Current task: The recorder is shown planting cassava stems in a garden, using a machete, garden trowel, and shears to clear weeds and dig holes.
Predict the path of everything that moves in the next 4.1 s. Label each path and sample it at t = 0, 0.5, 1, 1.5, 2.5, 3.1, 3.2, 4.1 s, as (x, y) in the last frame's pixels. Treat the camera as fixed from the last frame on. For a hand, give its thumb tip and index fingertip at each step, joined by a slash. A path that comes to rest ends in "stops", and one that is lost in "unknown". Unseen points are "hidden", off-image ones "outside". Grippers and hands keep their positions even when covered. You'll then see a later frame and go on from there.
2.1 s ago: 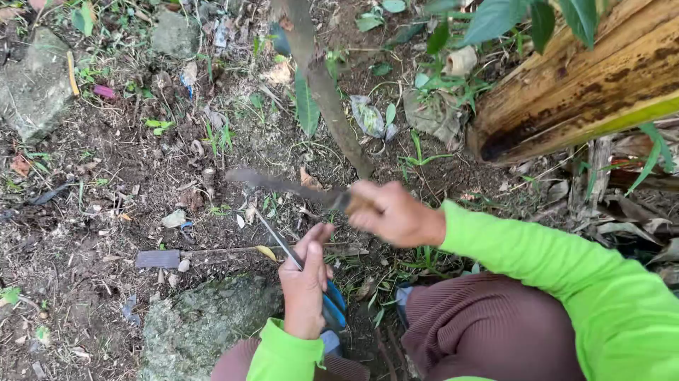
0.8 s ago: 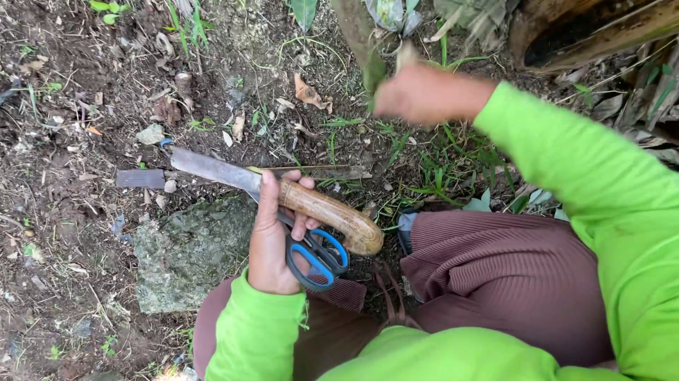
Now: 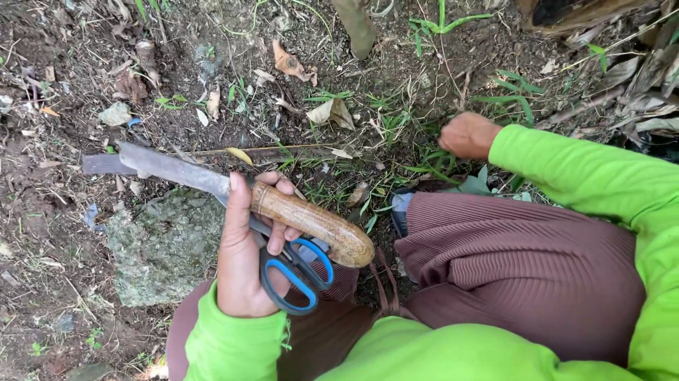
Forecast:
machete with wooden handle: (246, 195) (248, 199) (240, 201) (255, 192) (239, 197) (252, 184) (253, 182) (259, 195)
left hand: (228, 180)/(271, 179) (232, 185)/(273, 184) (229, 187)/(269, 186) (241, 177)/(280, 178) (222, 181)/(262, 179) (239, 170)/(276, 169) (240, 168)/(278, 166) (244, 178)/(280, 180)
right hand: (452, 144)/(459, 146) (430, 124)/(454, 132) (439, 162)/(447, 162) (396, 160)/(417, 170) (400, 147)/(384, 118) (423, 138)/(413, 137) (426, 139)/(412, 134) (431, 40)/(432, 33)

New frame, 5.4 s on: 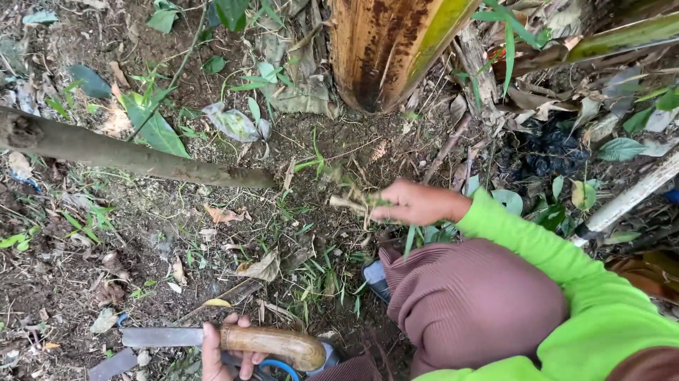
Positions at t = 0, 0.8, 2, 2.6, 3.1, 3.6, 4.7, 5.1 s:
machete with wooden handle: (221, 338) (222, 336) (230, 333) (230, 338) outside (143, 372) (234, 292) (377, 183)
blue-handled scissors: (246, 365) (246, 369) (252, 367) (257, 378) outside outside (265, 329) (310, 239)
handful of weeds and dry grass: (355, 197) (424, 140) hidden hidden hidden hidden hidden hidden
left hand: (202, 330)/(234, 319) (204, 328)/(234, 319) (217, 324)/(244, 316) (219, 329)/(249, 317) outside/(146, 359) (126, 363)/(167, 337) (245, 281)/(257, 267) (318, 208)/(323, 198)
right hand: (375, 216)/(379, 221) (432, 102)/(429, 113) (347, 213)/(351, 205) (266, 104)/(280, 111) unknown

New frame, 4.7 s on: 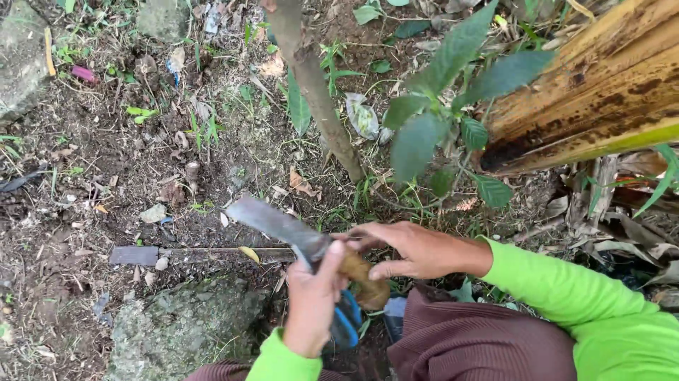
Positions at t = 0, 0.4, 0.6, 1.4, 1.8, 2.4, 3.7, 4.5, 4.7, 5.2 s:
machete with wooden handle: (318, 249) (472, 228) (553, 230) (522, 89) (451, 117) (423, 164) (360, 231) (285, 245) (284, 240) (268, 239)
blue-handled scissors: (329, 294) (382, 243) (427, 253) (352, 195) (363, 189) (317, 225) (307, 280) (287, 285) (287, 282) (272, 282)
leafy green plant stem: (443, 122) (443, 122) (445, 139) (373, 115) (392, 126) (376, 103) (198, 228) stops
left hand: (335, 245)/(344, 240) (407, 220)/(409, 216) (451, 202)/(428, 200) (362, 163)/(373, 179) (374, 168)/(383, 187) (329, 191)/(337, 209) (321, 246)/(331, 256) (284, 238)/(301, 244) (285, 238)/(300, 241) (263, 237)/(279, 238)
right hand: (372, 276)/(350, 230) (484, 262)/(468, 228) (535, 265)/(532, 243) (487, 117)/(526, 89) (441, 136)/(457, 128) (420, 187)/(431, 177) (377, 256)/(368, 231) (386, 230)/(381, 234) (364, 192)/(370, 197) (431, 248)/(420, 242)

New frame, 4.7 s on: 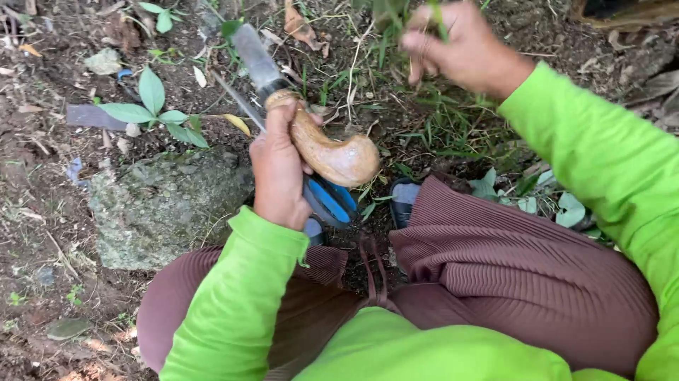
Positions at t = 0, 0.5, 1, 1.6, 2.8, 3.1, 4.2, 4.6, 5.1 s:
machete with wooden handle: (286, 106) (262, 102) (224, 105) (229, 119) (257, 99) (256, 101) (260, 101) (261, 105) (268, 111)
blue-handled scissors: (292, 164) (271, 164) (245, 174) (239, 178) (268, 138) (269, 139) (273, 140) (277, 144) (288, 160)
left hand: (287, 103)/(308, 110) (255, 99)/(279, 102) (208, 99)/(238, 97) (195, 97)/(230, 95) (243, 85)/(272, 89) (246, 83)/(270, 90) (250, 82)/(275, 93) (255, 88)/(280, 101) (292, 105)/(292, 107)
right hand: (404, 41)/(410, 51) (464, 132)/(451, 124) (368, 165)/(366, 133) (367, 160)/(357, 152) (349, 135)/(345, 126) (354, 132)/(357, 124) (394, 124)/(374, 99) (452, 41)/(438, 33) (390, 104)/(380, 78)

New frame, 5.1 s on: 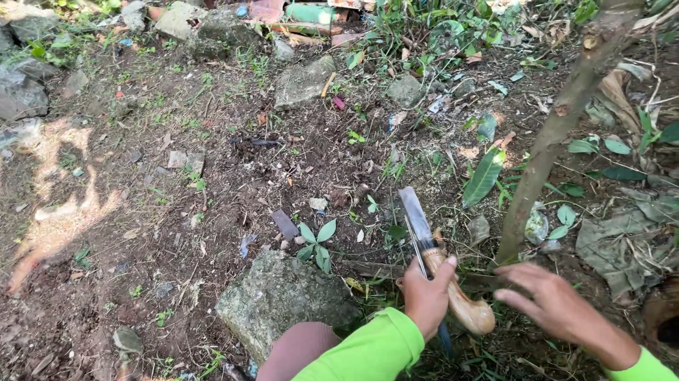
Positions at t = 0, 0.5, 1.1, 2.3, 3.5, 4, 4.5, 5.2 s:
machete with wooden handle: (434, 256) (448, 262) (453, 262) (457, 265) (447, 266) (399, 243) (357, 272) (380, 96)
blue-handled scissors: (429, 288) (438, 290) (430, 281) (423, 277) (431, 287) (394, 334) outside (236, 197)
left hand: (452, 259)/(447, 261) (463, 268)/(460, 270) (452, 260)/(455, 264) (440, 252)/(446, 260) (436, 252)/(442, 271) (381, 301)/(401, 314) outside (242, 158)/(270, 162)
right hand: (501, 298)/(497, 280) (469, 314)/(460, 262) (472, 303)/(469, 269) (480, 302)/(480, 266) (454, 290)/(455, 274) (397, 271)/(403, 264) (350, 304)/(367, 314) (371, 104)/(386, 116)

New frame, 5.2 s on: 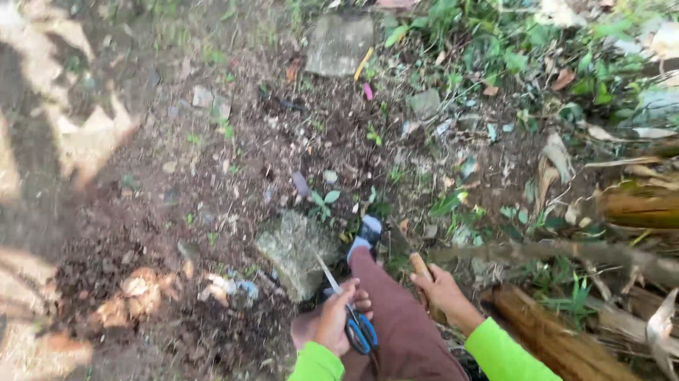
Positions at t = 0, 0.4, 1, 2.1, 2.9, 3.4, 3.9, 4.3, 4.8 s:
machete with wooden handle: (415, 259) (464, 169) (407, 47) (555, 46) outside (532, 78) (480, 81) (514, 109) (482, 77)
blue-handled scissors: (348, 307) (382, 230) (319, 73) outside outside (494, 3) outside outside outside
left hand: (348, 282)/(356, 276) (392, 212)/(397, 212) (332, 57)/(337, 65) outside outside (504, 8)/(499, 16) outside/(476, 2) (498, 1)/(493, 8) outside/(500, 1)
right hand: (410, 273)/(414, 269) (457, 185)/(458, 190) (397, 57)/(400, 65) (549, 48)/(542, 54) outside (524, 78)/(519, 83) (471, 73)/(467, 79) (504, 101)/(501, 104) (481, 77)/(476, 79)

